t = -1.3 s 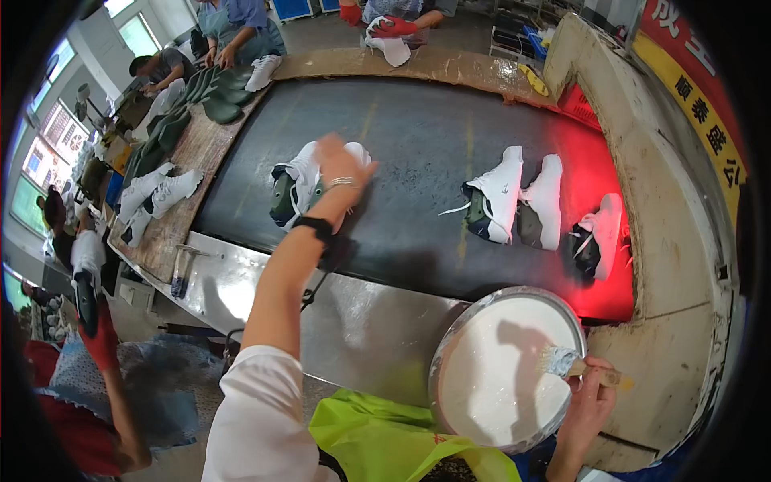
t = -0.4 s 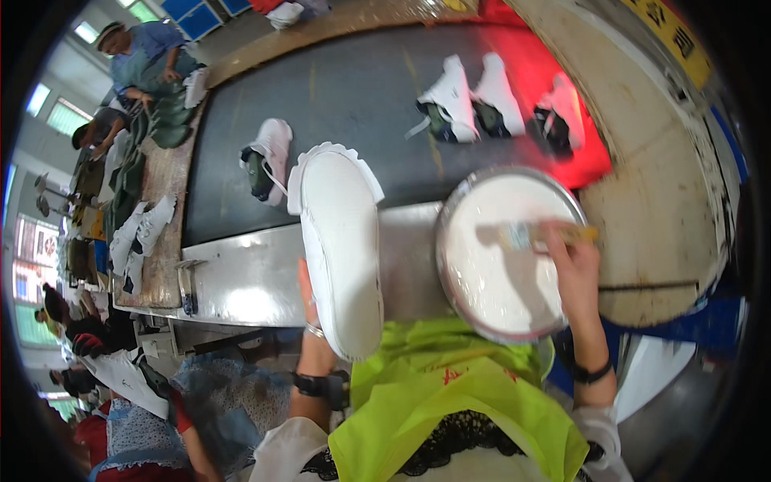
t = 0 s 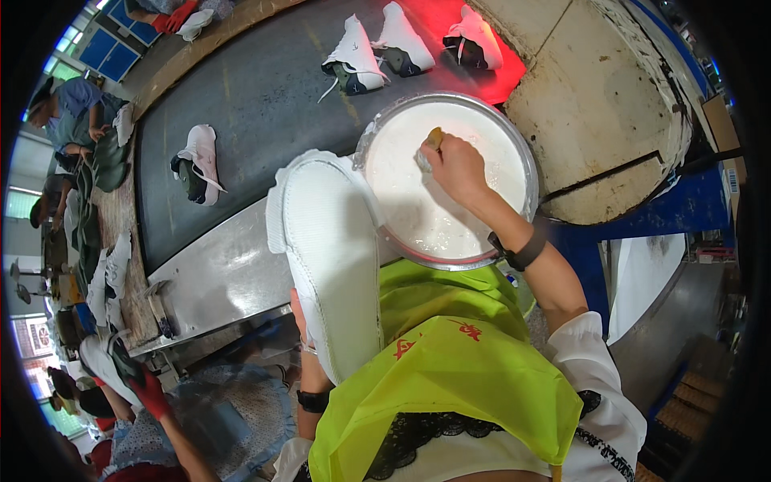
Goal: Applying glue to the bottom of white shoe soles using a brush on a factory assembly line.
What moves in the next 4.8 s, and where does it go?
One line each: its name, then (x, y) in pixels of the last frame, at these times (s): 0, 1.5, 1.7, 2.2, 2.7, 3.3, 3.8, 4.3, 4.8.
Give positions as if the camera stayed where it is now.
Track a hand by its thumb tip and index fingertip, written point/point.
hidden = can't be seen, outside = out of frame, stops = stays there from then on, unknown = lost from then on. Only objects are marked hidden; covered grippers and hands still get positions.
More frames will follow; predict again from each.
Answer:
wooden-handled glue brush: (430, 148) (392, 143) (387, 188) (371, 151) (382, 139) (382, 182) (416, 175) (396, 188) (344, 116)
white sneaker with green last: (328, 259) (356, 236) (356, 233) (360, 235) (365, 238) (359, 236) (323, 248) (317, 256) (323, 258)
left hand: (290, 276)/(327, 258) (305, 248)/(340, 238) (311, 240)/(342, 232) (314, 246)/(344, 236) (321, 247)/(347, 238) (312, 248)/(342, 235) (279, 259)/(313, 241) (277, 278)/(310, 259) (279, 267)/(320, 250)
right hand: (425, 147)/(433, 149) (379, 154)/(378, 143) (380, 196)/(379, 190) (364, 143)/(365, 154) (377, 116)/(382, 134) (377, 190)/(383, 190) (413, 166)/(402, 177) (390, 189)/(391, 190) (334, 120)/(333, 123)

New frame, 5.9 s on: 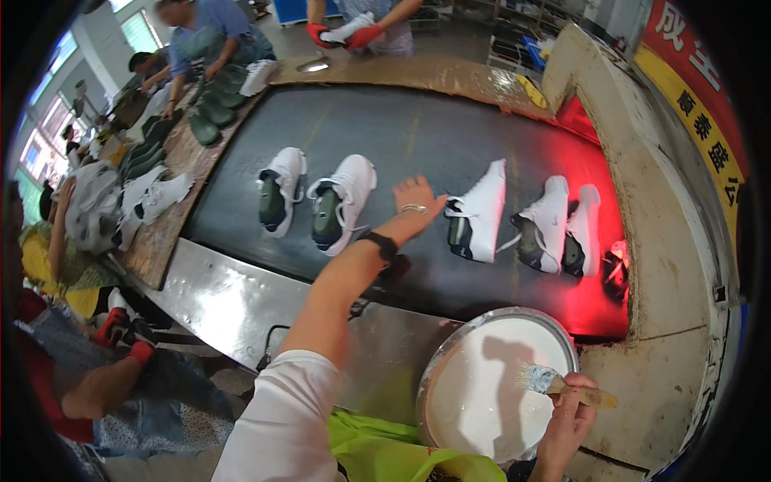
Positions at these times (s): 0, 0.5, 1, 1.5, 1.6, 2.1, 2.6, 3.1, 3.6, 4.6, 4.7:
wooden-handled glue brush: (564, 386) (569, 388) (559, 430) (534, 369) (529, 355) (550, 361) (535, 353) (514, 395) (533, 362) (509, 386) (492, 414)
white sneaker with green last: (341, 202) (356, 198) (364, 240) (356, 370) (370, 380) (406, 384) (429, 396) (427, 396) (419, 392) (361, 377) (360, 378)
left hand: (451, 200)/(420, 194) (371, 213)/(329, 196) (364, 224)/(340, 230) (317, 379)/(367, 382) (326, 384)/(374, 389) (365, 378)/(401, 386) (386, 391)/(414, 391) (380, 394)/(406, 389) (371, 395)/(381, 377) (302, 415)/(332, 410) (300, 415)/(331, 409)
right hand: (577, 387)/(570, 381) (577, 393)/(567, 388) (577, 431)/(569, 419) (536, 369)/(535, 361) (528, 356)/(529, 355) (548, 364)/(543, 360) (535, 352)/(530, 346) (506, 394)/(506, 383) (536, 362)/(522, 363) (520, 388)/(500, 376) (501, 418)/(483, 406)

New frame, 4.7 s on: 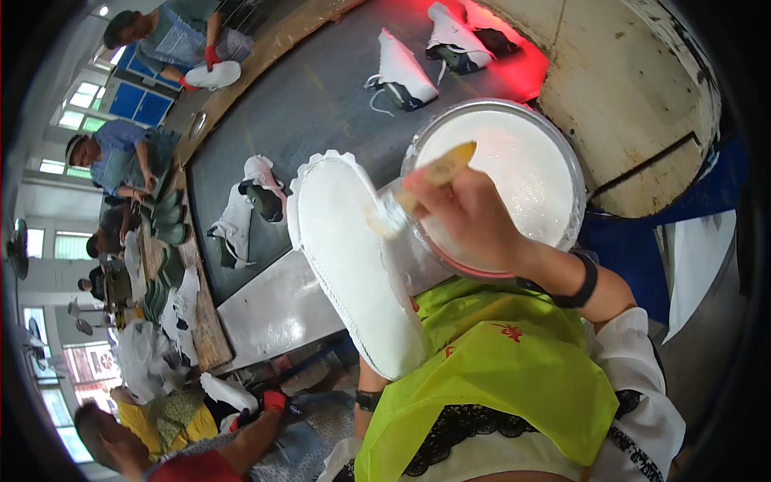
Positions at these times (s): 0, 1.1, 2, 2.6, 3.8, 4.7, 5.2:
wooden-handled glue brush: (418, 188) (493, 125) (523, 130) (517, 161) (430, 172) (437, 234) (401, 157)
white sneaker with green last: (354, 263) (352, 98) (387, 83) stops
white sneaker with green last: (264, 188) (264, 188) (277, 178) (398, 272) (416, 246) stops
left hand: (353, 333)/(374, 312) (346, 109)/(360, 115) (271, 173)/(247, 201) (348, 300)/(371, 279) (384, 252)/(409, 241) (376, 251)/(399, 239) (388, 255)/(400, 247)
right hand: (418, 182)/(412, 190) (484, 122)/(477, 123) (534, 116)/(521, 116) (515, 149)/(509, 149) (428, 163)/(423, 163) (427, 221)/(421, 212) (392, 151)/(395, 155)

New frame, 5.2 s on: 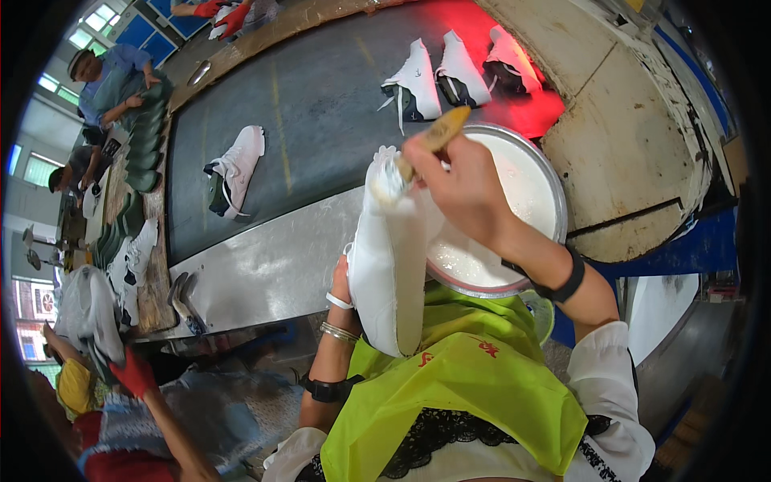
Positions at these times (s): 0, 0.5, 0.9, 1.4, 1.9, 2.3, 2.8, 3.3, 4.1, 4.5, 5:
wooden-handled glue brush: (417, 154) (412, 166) (432, 141) (401, 134) (409, 160) (395, 181) (408, 190) (493, 145) (516, 156) (516, 146) (515, 157)
white sneaker with green last: (389, 251) (391, 250) (380, 254) (352, 266) (334, 273) (322, 280) (318, 258) (360, 91) (386, 88) stops
white sneaker with green last: (236, 171) (236, 171) (236, 171) (236, 171) (236, 171) (236, 171) (236, 171) (236, 171) (236, 171) (236, 171) (253, 157)
left hand: (363, 252)/(376, 247) (367, 254)/(376, 246) (341, 254)/(362, 244) (328, 270)/(352, 257) (324, 320)/(352, 307) (326, 301)/(360, 290) (305, 270)/(333, 258) (344, 89)/(354, 102) (269, 160)/(242, 167) (261, 147)/(224, 144) (268, 159)/(238, 174)
right hand: (412, 146)/(409, 152) (408, 164)/(409, 169) (428, 145)/(426, 144) (401, 134)/(394, 148) (418, 151)/(402, 162) (410, 167)/(395, 182) (409, 174)/(397, 183) (505, 138)/(495, 139) (527, 144)/(519, 146) (531, 136)/(521, 137) (534, 148)/(526, 148)

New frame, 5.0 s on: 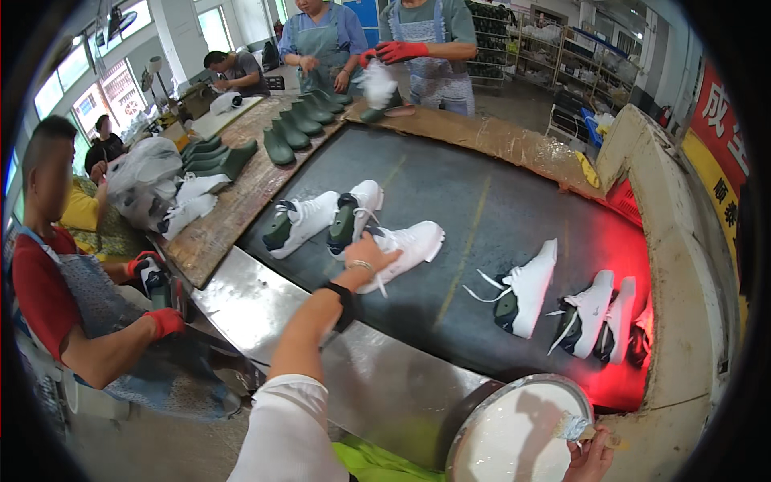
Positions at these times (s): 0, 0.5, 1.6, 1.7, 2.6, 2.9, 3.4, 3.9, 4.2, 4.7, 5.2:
wooden-handled glue brush: (585, 431) (567, 449) (538, 399) (546, 379) (513, 412) (557, 358) (567, 369) (561, 393) (592, 366) (543, 356) (551, 413)
white sneaker with green last: (398, 251) (405, 325) (444, 439) (443, 439) (446, 435) (449, 439) (460, 440) (461, 447) (434, 430) (427, 443) (414, 434)
left hand: (401, 253)/(364, 236) (362, 310)/(388, 319) (408, 411)/(429, 424) (405, 412)/(428, 425) (411, 405)/(434, 417) (409, 399)/(430, 415) (414, 400)/(436, 407) (419, 405)/(438, 413) (395, 404)/(420, 408) (387, 441)/(416, 449) (382, 441)/(409, 445)
right hand: (602, 435)/(597, 428) (574, 447)/(569, 441) (538, 400)/(529, 393) (546, 383)/(539, 377) (509, 412)/(506, 405) (557, 356)/(548, 366) (565, 368)/(558, 379) (557, 398)/(552, 399) (578, 374)/(566, 374) (544, 351)/(533, 346) (551, 419)/(548, 406)

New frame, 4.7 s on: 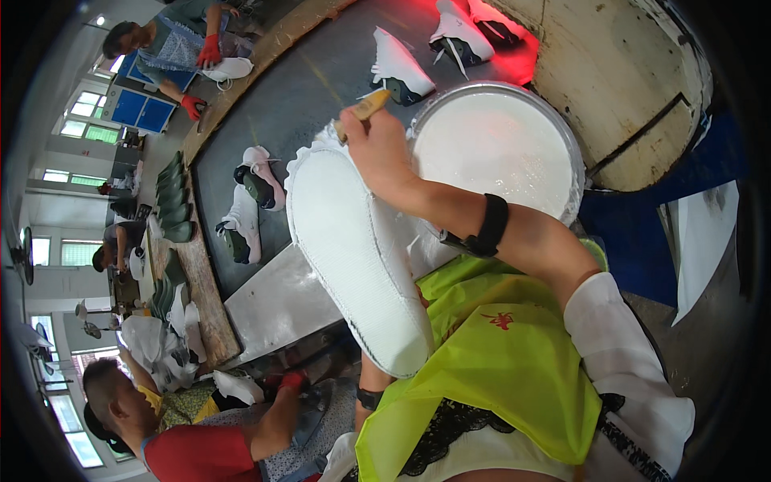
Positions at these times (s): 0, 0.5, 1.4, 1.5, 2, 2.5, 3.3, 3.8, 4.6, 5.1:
wooden-handled glue brush: (357, 118) (372, 137) (375, 201) (333, 135) (471, 102) (496, 80) (488, 101) (469, 134) (452, 114) (481, 115)
white sneaker with green last: (357, 255) (370, 259) (371, 246) (381, 244) (344, 102) (379, 76) stops
white sneaker with green last: (260, 178) (260, 178) (260, 178) (260, 178) (260, 178) (260, 178) (248, 169) (344, 272) (389, 256) (394, 259)
left hand: (372, 286)/(404, 270) (383, 291)/(408, 273) (352, 261)/(377, 243) (351, 251)/(378, 237) (321, 106)/(346, 101) (351, 74)/(350, 96) (258, 176)/(264, 195) (363, 298)/(380, 276) (356, 278)/(384, 259) (363, 266)/(393, 252)
right hand: (343, 117)/(347, 122) (368, 140)/(371, 137) (360, 199)/(366, 200) (331, 135)/(344, 140) (468, 95)/(464, 100) (498, 74)/(493, 78) (493, 93)/(486, 97) (465, 128)/(463, 128) (449, 105)/(449, 105) (473, 117)/(473, 119)

